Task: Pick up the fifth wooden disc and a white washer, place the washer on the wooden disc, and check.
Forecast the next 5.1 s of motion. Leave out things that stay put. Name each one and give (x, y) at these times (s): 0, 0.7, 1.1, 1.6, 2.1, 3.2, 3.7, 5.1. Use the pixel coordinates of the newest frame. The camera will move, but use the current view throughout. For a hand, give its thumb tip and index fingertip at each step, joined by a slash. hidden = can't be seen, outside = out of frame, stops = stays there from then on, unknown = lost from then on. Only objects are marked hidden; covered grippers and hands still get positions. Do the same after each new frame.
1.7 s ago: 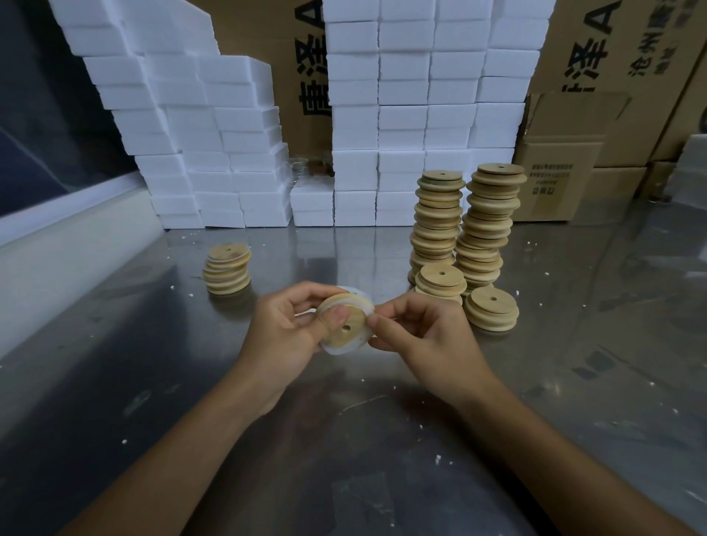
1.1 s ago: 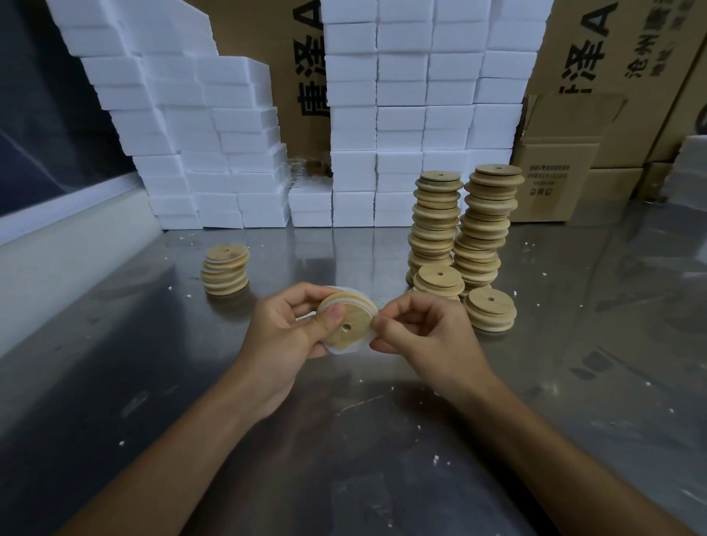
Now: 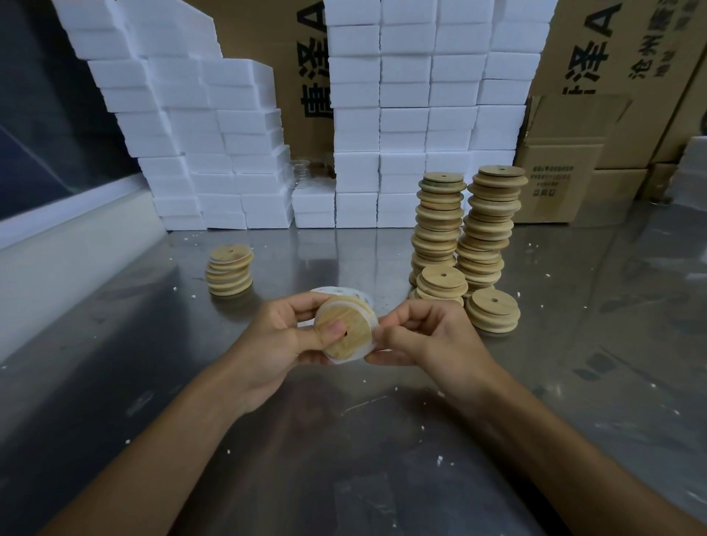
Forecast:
round wooden disc with hole: (344, 327) (347, 336) (342, 331) (344, 320) (344, 318) (365, 318) (364, 323) (356, 302)
white ring washer: (346, 329) (346, 335) (342, 330) (344, 320) (343, 318) (365, 316) (364, 320) (354, 303)
left hand: (348, 327)/(358, 304) (358, 338)/(360, 314) (348, 329)/(352, 308) (343, 313)/(350, 302) (353, 319)/(337, 310) (347, 309)/(342, 314) (361, 322)/(343, 310) (375, 331)/(346, 265)
right hand: (374, 336)/(376, 340) (375, 327)/(375, 331) (373, 326)/(372, 330) (373, 325)/(371, 332) (370, 327)/(373, 333) (382, 311)/(388, 307) (378, 311)/(382, 305) (380, 304)/(376, 310)

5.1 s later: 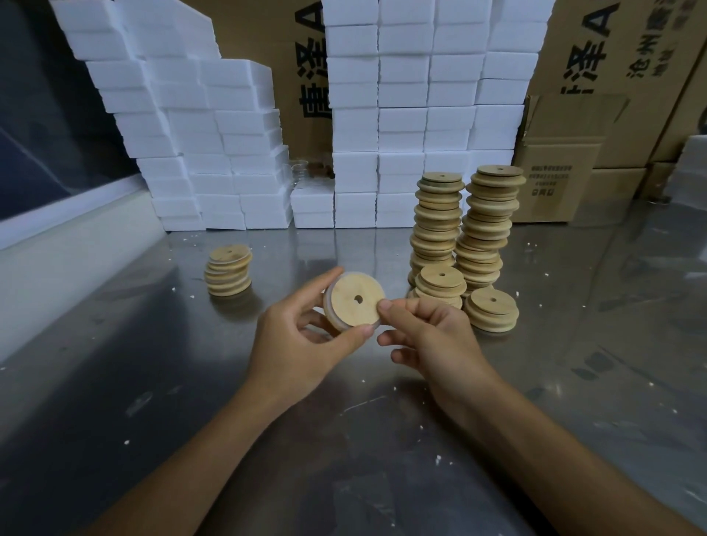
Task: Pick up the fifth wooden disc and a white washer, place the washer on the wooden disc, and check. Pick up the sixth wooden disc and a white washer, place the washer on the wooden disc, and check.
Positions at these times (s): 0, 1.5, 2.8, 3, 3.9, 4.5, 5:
round wooden disc with hole: (355, 302) (263, 249) (225, 251) stops
white ring washer: (352, 303) (263, 253) hidden hidden hidden hidden hidden
round wooden disc with hole: (441, 277) (441, 277) (440, 278) (422, 278) (367, 292) (363, 298) (367, 298)
left hand: (373, 331)/(344, 265) (276, 252)/(245, 235) (270, 267)/(250, 244) (328, 301)/(313, 296) (293, 302)/(294, 302) (335, 325)/(328, 321) (315, 324)/(316, 324)
right hand: (379, 304)/(374, 310) (412, 281)/(409, 292) (422, 292)/(440, 279) (405, 294)/(423, 276) (358, 297)/(375, 275) stops

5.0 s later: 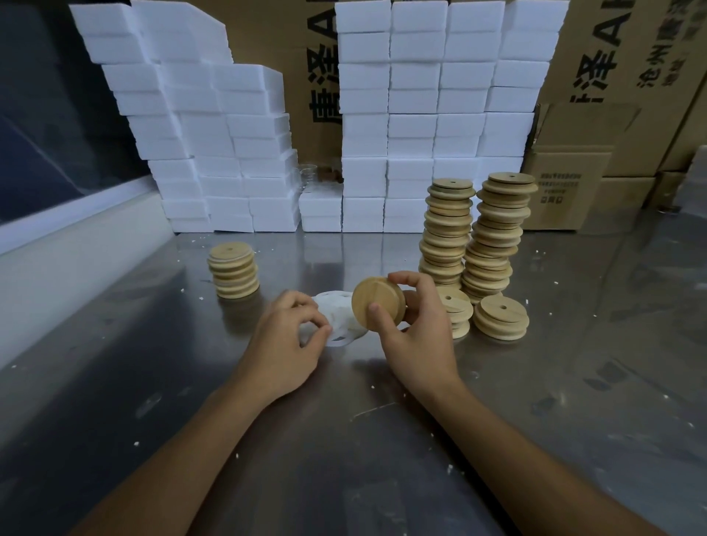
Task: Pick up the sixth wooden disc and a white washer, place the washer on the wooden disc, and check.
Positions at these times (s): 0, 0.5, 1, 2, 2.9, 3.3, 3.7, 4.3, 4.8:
round wooden disc with hole: (378, 303) (378, 304) (380, 301) (381, 302) (354, 315) (349, 326) (352, 329) (348, 324) (347, 326)
white ring washer: hidden hidden hidden (326, 333) (349, 319) (348, 324) (351, 322) (347, 323) (348, 329)
left hand: (324, 328)/(325, 328) (329, 340)/(332, 333) (332, 345)/(330, 329) (311, 332)/(318, 336) (334, 302)/(333, 302) (347, 311)/(343, 304) (340, 307)/(342, 301) (329, 316)/(335, 302) (330, 316)/(330, 308)
right hand: (369, 303)/(388, 279) (370, 306)/(389, 279) (373, 303)/(398, 272) (374, 303)/(394, 277) (365, 300)/(360, 317) (357, 305)/(355, 310) (363, 305)/(362, 307) (365, 310)/(363, 312) (366, 318)/(368, 323)

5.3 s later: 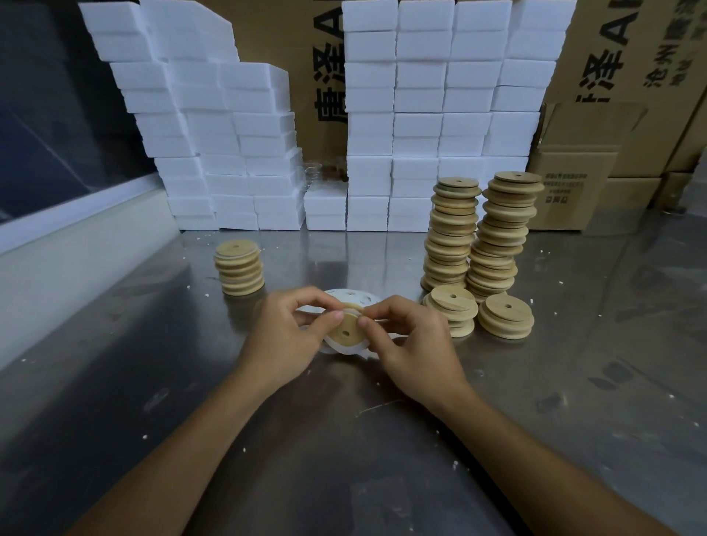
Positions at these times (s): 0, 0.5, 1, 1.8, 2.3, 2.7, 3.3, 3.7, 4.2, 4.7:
round wooden disc with hole: (347, 328) (340, 331) (344, 329) (353, 317) (346, 329) (342, 318) (344, 316) (343, 322) (341, 319) (342, 314)
white ring washer: (347, 332) (339, 336) (344, 333) (354, 314) (346, 331) (342, 324) (344, 321) (343, 327) (341, 325) (342, 320)
left hand: (339, 313)/(346, 308) (319, 316)/(320, 319) (317, 331)/(315, 327) (330, 316)/(325, 315) (349, 319)/(354, 302) (341, 313)/(346, 292) (333, 309)/(341, 296) (357, 334)/(360, 318) (352, 330)/(351, 317) (350, 326)/(348, 308)
right hand: (361, 320)/(360, 320) (363, 325)/(365, 326) (366, 331)/(369, 332) (379, 318)/(378, 324) (367, 323)/(366, 322) (369, 322)/(370, 324) (370, 323)/(370, 326) (363, 328)/(366, 322) (365, 323)/(370, 316) (369, 325)/(370, 322)

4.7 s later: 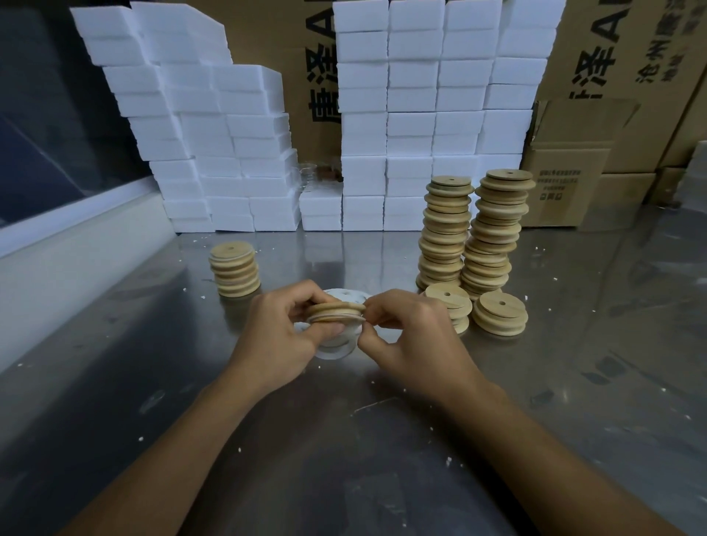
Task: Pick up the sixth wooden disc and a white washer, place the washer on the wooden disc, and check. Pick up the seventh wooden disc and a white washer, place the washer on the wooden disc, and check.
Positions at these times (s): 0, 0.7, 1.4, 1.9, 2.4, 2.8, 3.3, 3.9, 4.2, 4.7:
round wooden disc with hole: (336, 314) (334, 316) (334, 315) (331, 319) (336, 316) (350, 323) (351, 306) (351, 299) (343, 306) (231, 306)
white ring washer: (336, 319) (334, 320) (334, 319) (331, 321) (336, 316) (350, 323) (351, 307) (351, 300) (341, 308) (231, 311)
left hand: (344, 326)/(341, 307) (338, 337)/(327, 316) (353, 330)/(353, 304) (346, 335)/(347, 311) (346, 324)/(342, 290) (349, 312)/(346, 290) (329, 306)/(322, 310) (331, 305)/(326, 309) (366, 342)/(342, 278) (264, 303)/(232, 307)
right hand: (363, 324)/(364, 321) (362, 324)/(365, 318) (362, 323)/(359, 317) (354, 326)/(353, 318) (362, 316)/(365, 314) (369, 313)/(369, 313) (363, 312)/(375, 300) (369, 303)/(373, 305) (367, 309)/(365, 317) (406, 289)/(408, 296)

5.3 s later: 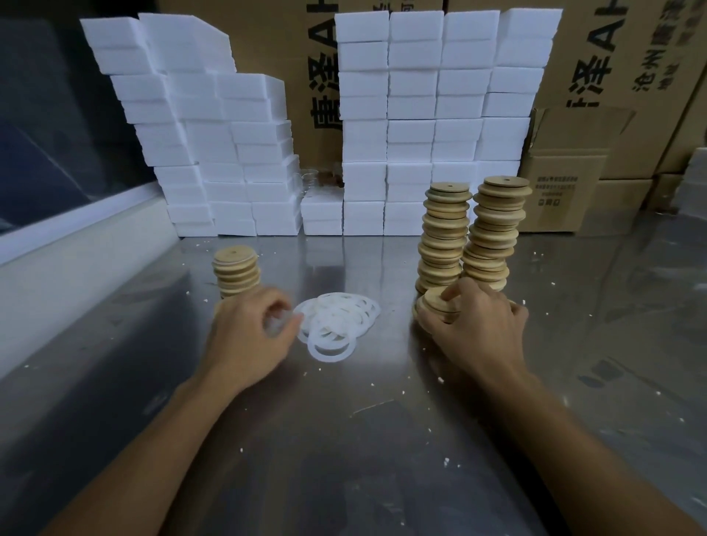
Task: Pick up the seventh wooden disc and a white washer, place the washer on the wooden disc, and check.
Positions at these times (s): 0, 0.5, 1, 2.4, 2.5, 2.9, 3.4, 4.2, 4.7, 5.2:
round wooden disc with hole: (442, 302) (388, 306) (384, 322) (358, 330) (360, 330) (358, 330) (350, 334) (349, 333) (348, 322) (342, 336)
white ring washer: (331, 347) (331, 343) (333, 338) (356, 325) (356, 322) (356, 322) (349, 333) (348, 340) (348, 323) (343, 338)
left hand: (301, 320)/(289, 315) (333, 340)/(333, 346) (329, 335)/(332, 339) (345, 315)/(351, 307) (345, 313)/(352, 306) (341, 313)/(342, 310) (330, 321)/(328, 326) (329, 336)/(324, 316) (337, 332)/(333, 316) (346, 313)/(349, 314)
right hand: (425, 303)/(447, 297) (367, 318)/(387, 300) (373, 321)/(380, 317) (367, 309)/(366, 313) (371, 306)/(371, 308) (378, 306)/(376, 310) (373, 328)/(371, 327) (371, 335)/(370, 333) (371, 321)/(373, 330) (366, 329)/(367, 332)

